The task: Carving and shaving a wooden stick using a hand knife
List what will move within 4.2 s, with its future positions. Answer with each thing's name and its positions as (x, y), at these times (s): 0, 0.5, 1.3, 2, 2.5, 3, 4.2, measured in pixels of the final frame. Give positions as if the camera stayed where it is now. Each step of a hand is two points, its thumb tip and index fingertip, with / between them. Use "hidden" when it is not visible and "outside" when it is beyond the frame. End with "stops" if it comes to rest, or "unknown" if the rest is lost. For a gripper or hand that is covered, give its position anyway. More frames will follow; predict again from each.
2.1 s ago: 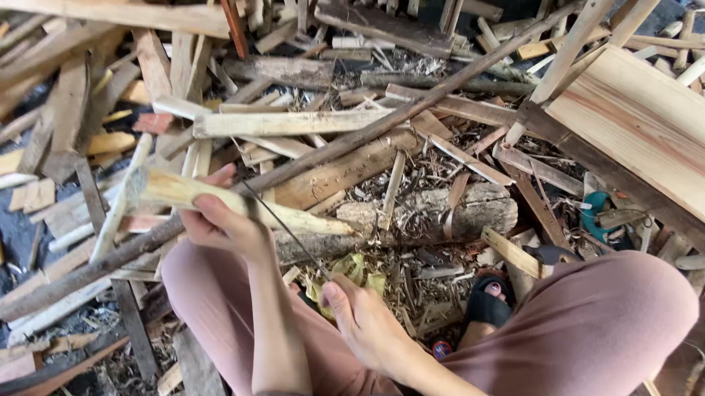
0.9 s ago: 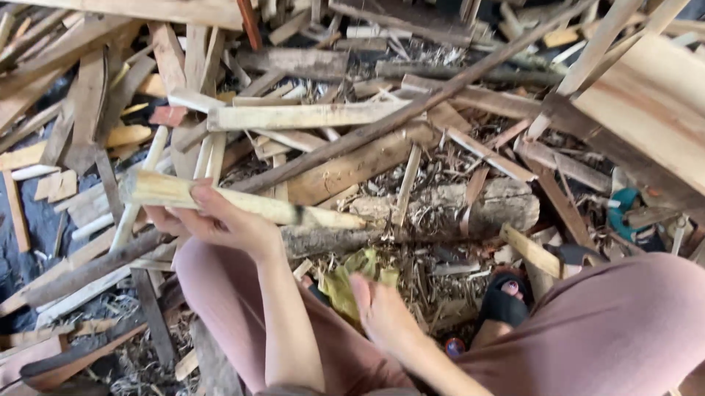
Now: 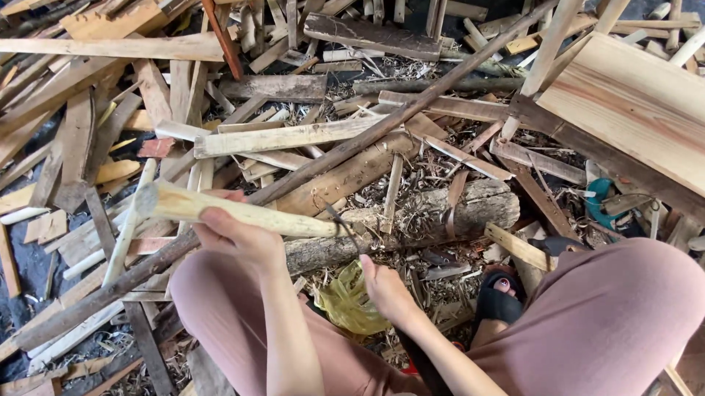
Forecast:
pale peeled wooden stick: (245, 215) (241, 215) (240, 211) (236, 201) (228, 200) (232, 204) (232, 212)
curved dark knife with long handle: (358, 249) (344, 262) (354, 253) (356, 241) (357, 246) stops
left hand: (198, 212)/(222, 197) (201, 218)/(204, 192) (193, 198)/(211, 188) (182, 178)/(200, 182) (174, 186)/(191, 180) (184, 192)/(174, 177) (176, 213)/(208, 189)
right hand: (363, 260)/(363, 287) (353, 276)/(355, 313) (356, 266)/(360, 292) (357, 250)/(365, 279) (361, 252)/(367, 288) (355, 254)/(360, 289) (356, 260)/(363, 287)

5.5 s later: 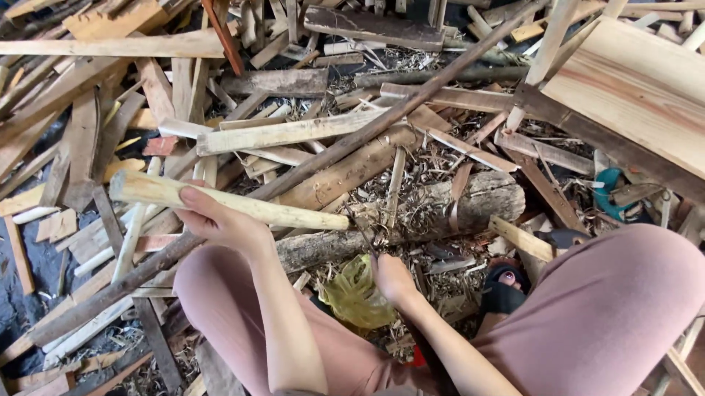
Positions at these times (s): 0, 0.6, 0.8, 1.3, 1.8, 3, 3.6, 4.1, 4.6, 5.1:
pale peeled wooden stick: (233, 204) (243, 201) (242, 200) (236, 198) (230, 202) (232, 205) (264, 219) (245, 210) (226, 222) (232, 213)
curved dark knife with long handle: (370, 245) (357, 251) (343, 263) (349, 259) (342, 263) (367, 254) (365, 251) (354, 263) (353, 261) (365, 259)
left hand: (177, 185)/(203, 180) (205, 207)/(225, 179) (209, 202)/(229, 179) (200, 201)/(220, 179) (188, 198)/(208, 183) (186, 177)/(168, 178) (249, 197)/(252, 198) (252, 185)/(215, 176) (234, 199)/(198, 192) (237, 193)/(208, 183)
right hand: (370, 259)/(377, 276) (356, 264)/(361, 287) (349, 288)/(345, 287) (349, 277)/(347, 292) (344, 281)/(348, 297) (366, 264)/(373, 283) (376, 256)/(358, 279) (371, 279)/(374, 303) (367, 269)/(373, 289) (374, 264)/(379, 282)

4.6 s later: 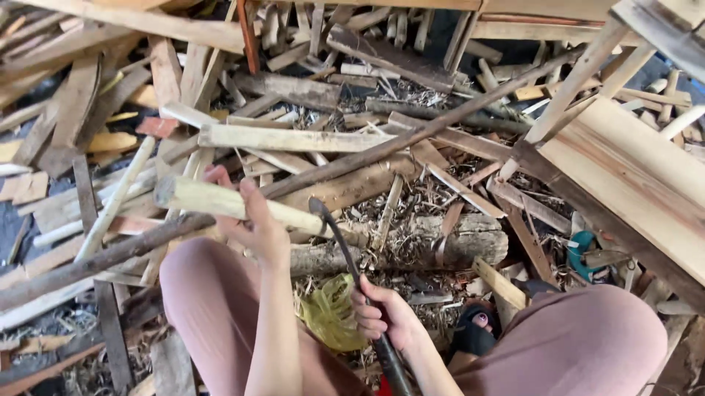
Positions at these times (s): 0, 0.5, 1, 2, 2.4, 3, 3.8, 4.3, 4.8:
pale peeled wooden stick: (240, 206) (248, 198) (251, 191) (260, 195) (323, 169) (304, 173) (311, 188) (313, 192) (282, 192)
curved dark knife with long handle: (352, 268) (361, 269) (346, 273) (364, 261) (376, 237) (369, 248) (366, 260) (371, 257) (368, 266)
left hand: (252, 185)/(218, 170) (257, 179)/(230, 163) (257, 168)/(228, 160) (264, 166)/(251, 160) (340, 161)/(307, 146) (322, 168)/(295, 148) (323, 175)/(308, 163) (325, 181)/(289, 159) (294, 177)/(288, 177)
right hand: (364, 279)/(369, 300) (369, 276)/(372, 294) (361, 296)/(367, 321) (369, 269)/(372, 295) (371, 252)/(367, 291) (365, 262)/(365, 293) (363, 273)/(360, 299) (371, 273)/(365, 294) (369, 277)/(371, 298)

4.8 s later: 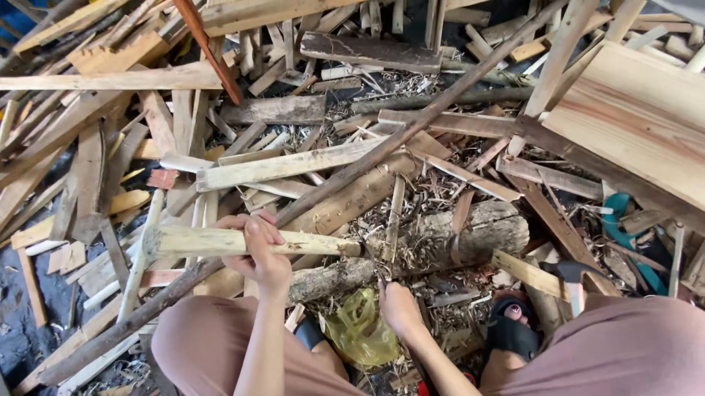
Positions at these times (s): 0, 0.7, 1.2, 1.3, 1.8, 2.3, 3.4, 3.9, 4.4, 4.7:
pale peeled wooden stick: (242, 242) (257, 243) (259, 230) (242, 233) (247, 237) (240, 230) (248, 261) (240, 249) (249, 240) (268, 241)
curved dark knife with long handle: (378, 273) (352, 279) (374, 268) (349, 273) (349, 277) (356, 272) (371, 268) (369, 264) (363, 262) (384, 261)
left hand: (252, 223)/(246, 225) (263, 221)/(266, 222) (263, 225)/(252, 207) (253, 228)/(220, 214) (258, 227)/(216, 220) (242, 223)/(237, 215) (262, 242)/(263, 245) (248, 230)/(261, 240) (262, 220)/(265, 227) (287, 226)/(271, 209)
right hand: (380, 285)/(388, 305) (360, 305)/(356, 318) (373, 285)/(372, 302) (358, 303)/(355, 310) (358, 298)/(352, 306) (352, 292)/(355, 317) (370, 277)/(373, 299) (366, 284)/(366, 308) (363, 281)/(368, 300) (384, 276)/(391, 293)

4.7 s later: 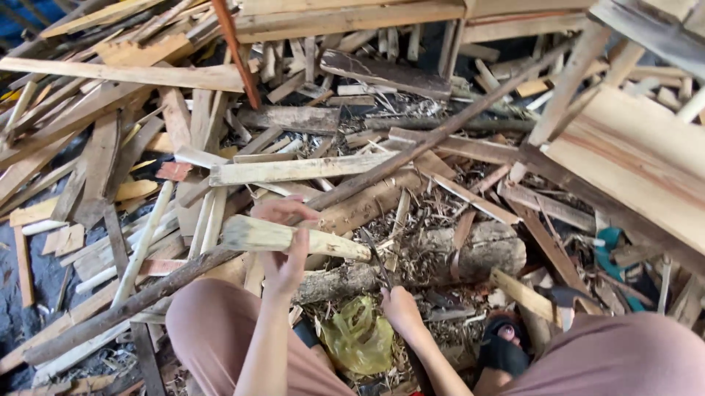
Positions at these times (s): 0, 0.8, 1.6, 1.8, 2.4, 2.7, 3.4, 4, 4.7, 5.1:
pale peeled wooden stick: (289, 239) (245, 259) (260, 256) (260, 254) (268, 248) (271, 240) (283, 248) (292, 252) (304, 248) (307, 249)
curved dark knife with long handle: (384, 276) (346, 297) (352, 288) (351, 288) (345, 307) (357, 300) (363, 291) (360, 299) stops
left hand: (307, 226)/(294, 209) (264, 239)/(255, 232) (241, 278)/(250, 232) (248, 278)/(275, 240) (256, 270)/(260, 225) (255, 250)/(240, 220) (260, 260)/(263, 235) (257, 291)/(266, 245) (257, 288)/(277, 242) (257, 290)/(284, 245)
right hand: (384, 292)/(389, 309) (365, 320)/(362, 352) (373, 312)/(374, 340) (373, 311)/(377, 341) (366, 336)/(371, 364) (370, 310)/(376, 339) (370, 305)/(379, 332) (377, 306)/(382, 341) (371, 316)/(380, 346) (370, 307)/(376, 336)

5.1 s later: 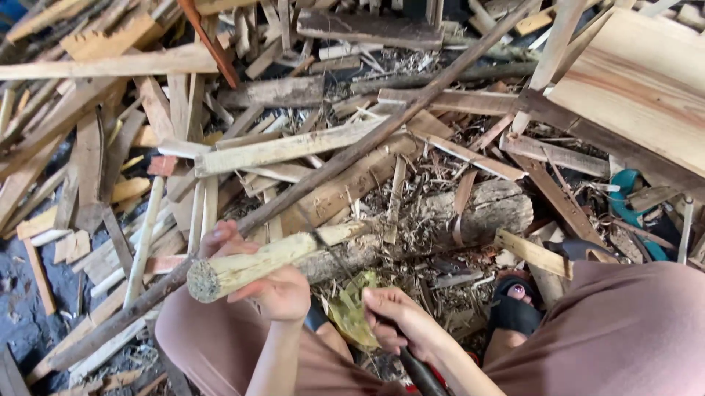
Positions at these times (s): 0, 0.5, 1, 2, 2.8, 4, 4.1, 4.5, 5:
pale peeled wooden stick: (281, 253) (282, 260) (285, 264) (286, 258) (281, 257) (258, 246) (259, 239) (280, 184) (289, 155)
curved dark knife with long handle: (352, 284) (342, 295) (362, 289) (326, 311) (348, 290) (379, 260) (382, 254) (397, 246) (396, 239)
left hand: (228, 306)/(257, 251) (230, 305)/(262, 260) (241, 306)/(272, 273) (223, 308)/(270, 273) (218, 306)/(269, 267) (204, 273)/(270, 250) (203, 276)/(275, 242) (294, 164)/(295, 170) (314, 143)/(300, 137)
right hand: (367, 295)/(375, 324) (371, 316)/(379, 350) (371, 295)/(381, 324) (363, 344)/(373, 368) (366, 307)/(374, 336) (385, 269)/(393, 294) (389, 255)/(391, 285) (387, 261)/(396, 272) (395, 259)/(399, 275)

